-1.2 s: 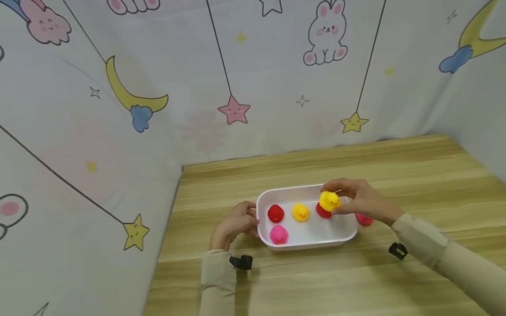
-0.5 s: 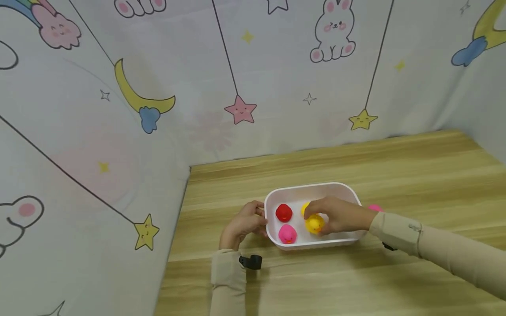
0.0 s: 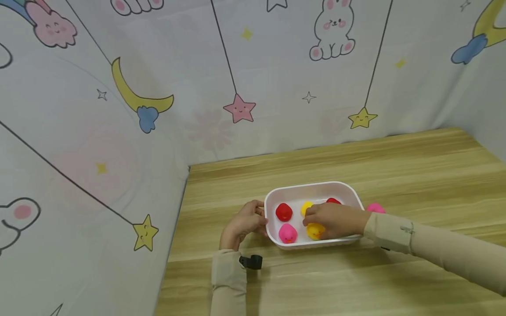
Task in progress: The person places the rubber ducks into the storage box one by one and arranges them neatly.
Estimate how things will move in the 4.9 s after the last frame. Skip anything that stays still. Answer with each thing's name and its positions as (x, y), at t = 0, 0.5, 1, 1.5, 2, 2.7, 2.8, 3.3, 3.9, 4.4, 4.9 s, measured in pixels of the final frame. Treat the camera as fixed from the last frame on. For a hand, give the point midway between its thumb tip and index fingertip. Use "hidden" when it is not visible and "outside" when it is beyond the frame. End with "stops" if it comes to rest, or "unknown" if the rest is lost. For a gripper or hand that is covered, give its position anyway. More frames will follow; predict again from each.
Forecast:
pink rubber duck: (376, 211) (376, 211) (376, 211) (376, 211) (380, 215) (376, 195) (371, 196) (347, 205) (344, 225) stops
right hand: (306, 230) (313, 226) (348, 201) (375, 209) (367, 213) (364, 193) (361, 194) (337, 204) (335, 225) (340, 228) (339, 213)

